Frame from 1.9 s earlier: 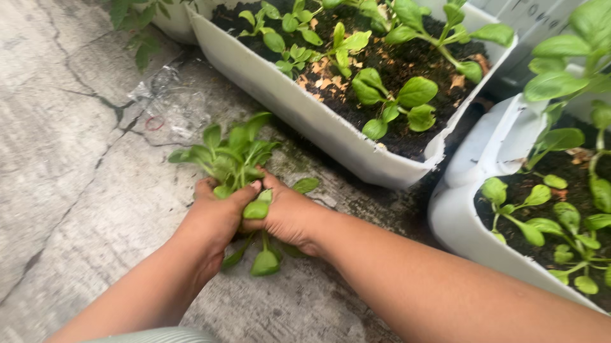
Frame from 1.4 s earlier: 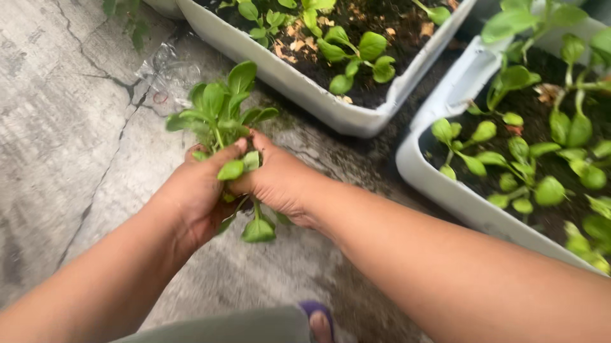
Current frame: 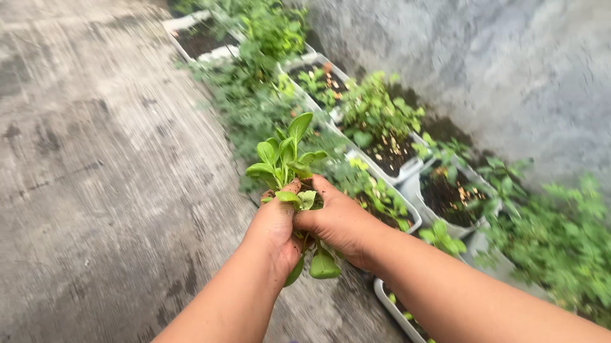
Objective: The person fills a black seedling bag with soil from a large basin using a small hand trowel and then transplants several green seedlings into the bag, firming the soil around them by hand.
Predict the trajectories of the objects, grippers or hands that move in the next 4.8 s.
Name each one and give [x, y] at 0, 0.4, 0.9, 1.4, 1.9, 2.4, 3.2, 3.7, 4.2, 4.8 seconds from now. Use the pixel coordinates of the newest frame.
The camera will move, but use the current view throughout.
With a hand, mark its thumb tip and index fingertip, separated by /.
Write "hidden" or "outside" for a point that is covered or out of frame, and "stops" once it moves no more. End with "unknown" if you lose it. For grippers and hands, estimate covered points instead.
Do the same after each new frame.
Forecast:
bunch of green seedlings: [291, 181] [207, 262] outside hidden hidden hidden outside outside outside outside
left hand: [295, 180]/[299, 177] [221, 245]/[234, 228] outside/[18, 303] unknown
right hand: [290, 219]/[286, 185] outside/[202, 264] unknown

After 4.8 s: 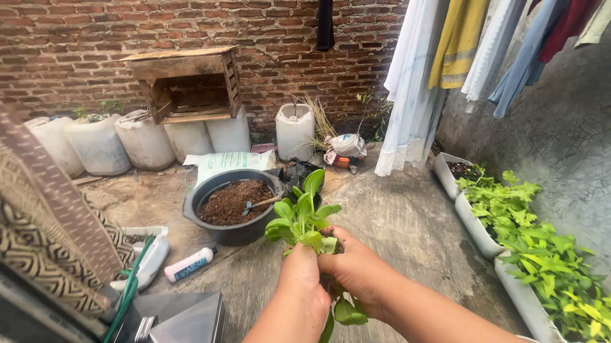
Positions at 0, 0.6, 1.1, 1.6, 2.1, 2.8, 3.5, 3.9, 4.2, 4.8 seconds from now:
bunch of green seedlings: [306, 227] [303, 165] [296, 164] [302, 194] [292, 223] [284, 224] [295, 228] [289, 230] stops
black plastic seedling bag: hidden hidden [313, 201] [313, 201] [313, 201] [313, 201] [313, 205] [314, 209] [314, 216] [316, 218]
left hand: [312, 232]/[321, 228] [306, 175]/[311, 175] [301, 173]/[307, 173] [306, 194]/[307, 197] [294, 222]/[290, 227] [286, 225]/[281, 227] [290, 230]/[278, 231] [307, 209]/[296, 217] [311, 224]/[305, 227] [307, 223]/[296, 222]
right hand: [312, 264]/[310, 234] [310, 177]/[308, 170] [299, 167]/[298, 167] [306, 198]/[304, 199] [297, 229]/[293, 227] [289, 231]/[284, 226] [317, 197]/[314, 193] [318, 197]/[318, 197] [315, 210]/[315, 205] [317, 211]/[317, 206]

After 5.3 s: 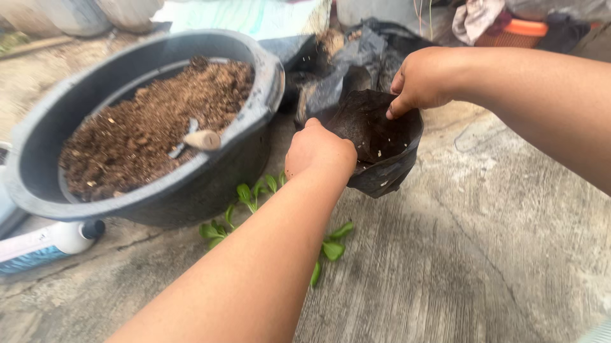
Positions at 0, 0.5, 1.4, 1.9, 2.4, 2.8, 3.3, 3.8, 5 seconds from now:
black plastic seedling bag: [372, 141] [273, 4] [130, 117] [137, 134] [140, 124] [88, 118] [167, 114] [180, 141] [196, 137]
blue hand trowel with wooden handle: [196, 140] [196, 136] [198, 129] [190, 140] [190, 150] [190, 140] [211, 64] [169, 102] [142, 54]
left hand: [341, 150]/[319, 136] outside [45, 114]/[63, 118] [71, 131]/[61, 132] [86, 112]/[80, 106] [2, 114]/[22, 119] [104, 106]/[103, 106] [133, 104]/[133, 120] [167, 129]/[133, 122]
right hand: [392, 117]/[399, 93] outside [226, 135]/[250, 132] [217, 128]/[254, 117] [202, 152]/[232, 147] [212, 146]/[251, 142] [254, 75]/[298, 51] [220, 104]/[262, 88] [198, 42]/[197, 2]

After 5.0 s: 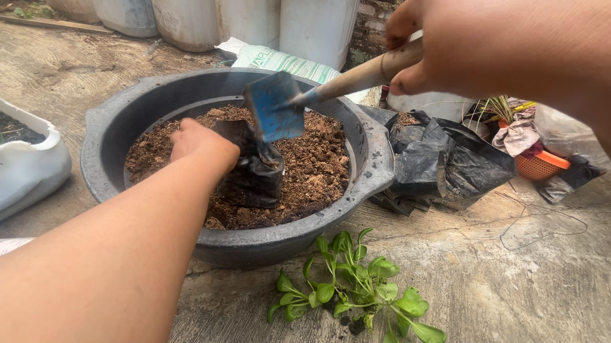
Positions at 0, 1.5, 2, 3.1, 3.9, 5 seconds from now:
black plastic seedling bag: [252, 170] [260, 168] [241, 185] [250, 173] [248, 164] [253, 163]
blue hand trowel with wooden handle: [327, 91] [317, 177] [310, 179] [313, 138] [353, 125] [312, 187]
left hand: [225, 154]/[187, 136] [239, 116]/[212, 113] [235, 142]/[204, 165] [211, 153]/[219, 164] [215, 138]/[214, 155] [227, 156]/[216, 160]
right hand: [399, 101]/[402, 64] [325, 181]/[345, 184] [329, 183]/[367, 192] [357, 165]/[387, 152] [401, 146]/[416, 121] [336, 196]/[360, 190]

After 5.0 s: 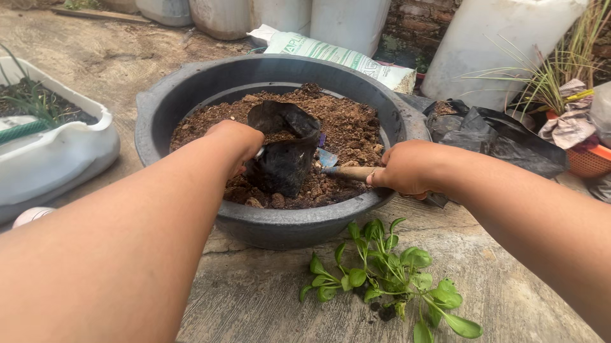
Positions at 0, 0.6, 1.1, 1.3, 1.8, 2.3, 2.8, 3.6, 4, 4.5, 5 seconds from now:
black plastic seedling bag: [284, 148] [272, 151] [275, 156] [279, 153] [276, 159] [278, 155] [293, 151] [289, 154] [288, 157] [266, 148] [267, 148]
blue hand trowel with wooden handle: [342, 171] [337, 166] [368, 131] [364, 111] [365, 120] [353, 89] [397, 92] [395, 39] [373, 102] [373, 52] [372, 102]
left hand: [259, 141]/[248, 144] [280, 168]/[261, 170] [242, 150]/[243, 162] [243, 144]/[244, 157] [249, 132]/[250, 144] [248, 130]/[248, 139] [273, 123]/[272, 128] [265, 143]/[266, 152] [258, 147]/[263, 156] [203, 140]/[209, 146] [196, 150]/[209, 149]
right hand: [367, 181]/[391, 176] [360, 169]/[389, 189] [405, 147]/[434, 167] [410, 130]/[440, 152] [420, 128]/[454, 109] [438, 113]/[463, 76] [444, 114]/[447, 101] [437, 90]/[448, 80] [428, 124]/[431, 113] [428, 111]/[428, 65] [434, 142]/[428, 110]

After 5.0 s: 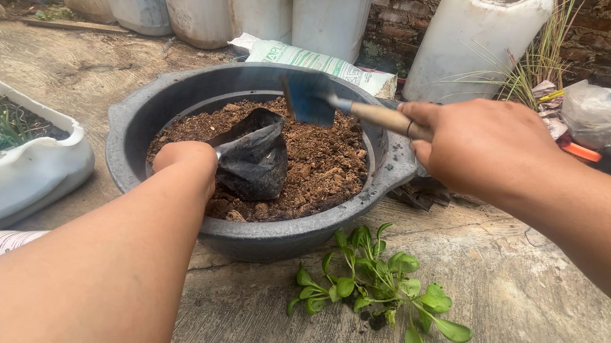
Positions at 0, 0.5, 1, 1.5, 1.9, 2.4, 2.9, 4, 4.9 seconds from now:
blue hand trowel with wooden handle: [355, 110] [347, 122] [352, 136] [366, 152] [363, 144] [367, 149] [377, 134] [338, 189] [375, 173]
left hand: [176, 160]/[189, 158] [181, 155]/[193, 157] [184, 152]/[197, 158] [183, 151]/[196, 160] [186, 150]/[198, 161] [193, 147]/[201, 162] [199, 146]/[203, 164] [205, 146]/[201, 165] [214, 143]/[203, 163]
right hand: [418, 150]/[412, 116] [415, 152]/[398, 124] [418, 153]/[401, 132] [424, 157]/[425, 156] [425, 149]/[416, 127] [453, 122]/[442, 102] [460, 88]/[460, 84] [386, 169]/[394, 160] [436, 155]/[464, 167]

